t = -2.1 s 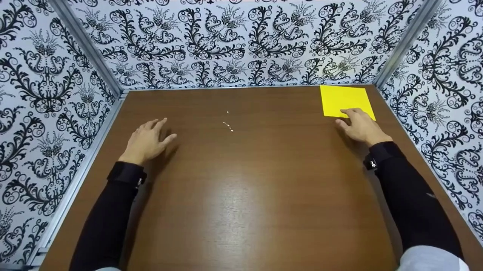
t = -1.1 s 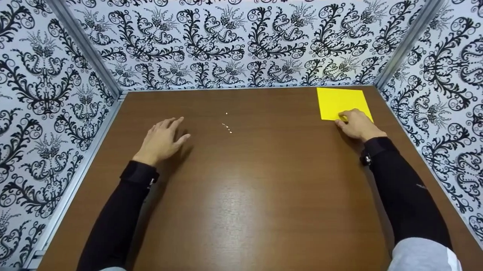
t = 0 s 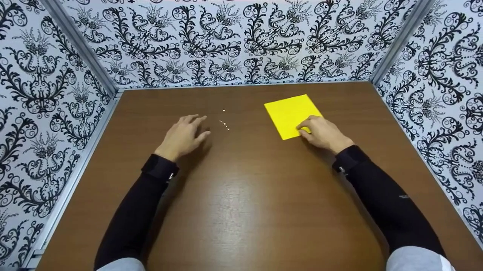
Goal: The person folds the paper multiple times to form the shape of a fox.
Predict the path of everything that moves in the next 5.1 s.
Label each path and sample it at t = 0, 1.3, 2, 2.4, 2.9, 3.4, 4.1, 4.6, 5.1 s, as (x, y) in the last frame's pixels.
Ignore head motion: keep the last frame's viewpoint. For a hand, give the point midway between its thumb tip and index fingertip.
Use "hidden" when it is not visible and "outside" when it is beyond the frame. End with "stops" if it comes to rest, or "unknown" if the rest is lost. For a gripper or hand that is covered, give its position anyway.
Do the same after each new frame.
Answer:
yellow origami paper: (294, 116) (256, 131) (250, 136) (251, 137) (250, 143) (250, 148) (250, 147) (247, 144) (243, 141)
left hand: (209, 126) (242, 140) (243, 145) (244, 146) (244, 153) (242, 156) (240, 151) (237, 148) (233, 145)
right hand: (300, 132) (261, 152) (256, 159) (259, 157) (266, 150) (269, 150) (267, 154) (264, 157) (260, 162)

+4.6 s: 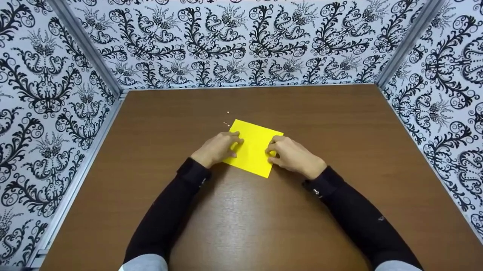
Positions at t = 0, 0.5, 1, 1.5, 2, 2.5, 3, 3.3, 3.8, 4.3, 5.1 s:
left hand: (241, 151) (237, 147) (237, 146) (239, 143) (236, 133) (235, 127) (236, 126) (235, 127) (238, 125) (241, 127) (241, 120)

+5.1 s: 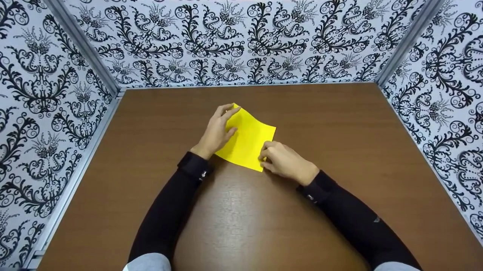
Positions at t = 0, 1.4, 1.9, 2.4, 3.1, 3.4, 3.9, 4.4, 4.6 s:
yellow origami paper: (244, 141) (251, 145) (253, 146) stops
left hand: (239, 119) (246, 139) (247, 148) (248, 158) (249, 164) stops

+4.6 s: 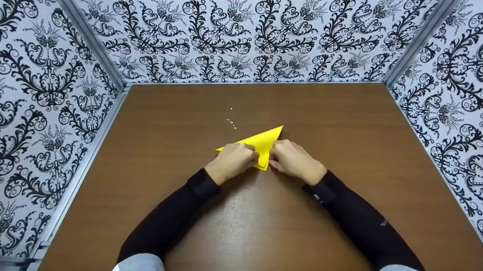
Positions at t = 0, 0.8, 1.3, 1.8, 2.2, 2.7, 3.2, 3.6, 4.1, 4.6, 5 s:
right hand: (272, 165) (270, 164) (270, 163) (268, 164) (268, 165) (267, 165) (268, 166) (268, 165) (270, 152) (263, 133) (252, 140)

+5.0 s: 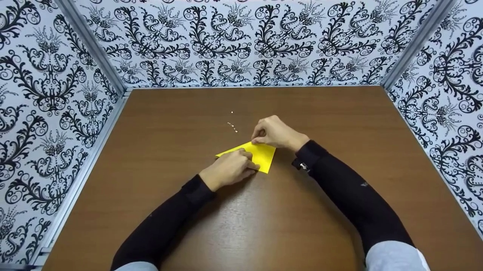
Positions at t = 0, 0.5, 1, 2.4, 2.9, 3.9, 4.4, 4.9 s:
right hand: (253, 143) (250, 144) (249, 143) (265, 137) (274, 133) (285, 128) (286, 128) (275, 134)

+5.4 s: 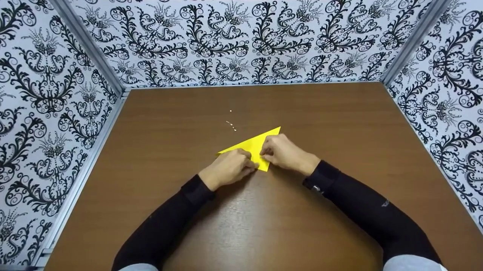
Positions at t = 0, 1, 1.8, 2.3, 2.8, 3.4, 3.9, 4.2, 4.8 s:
left hand: (257, 172) (251, 157) (252, 151) (249, 150) (238, 152) (231, 155) (228, 156) (225, 158) (216, 161)

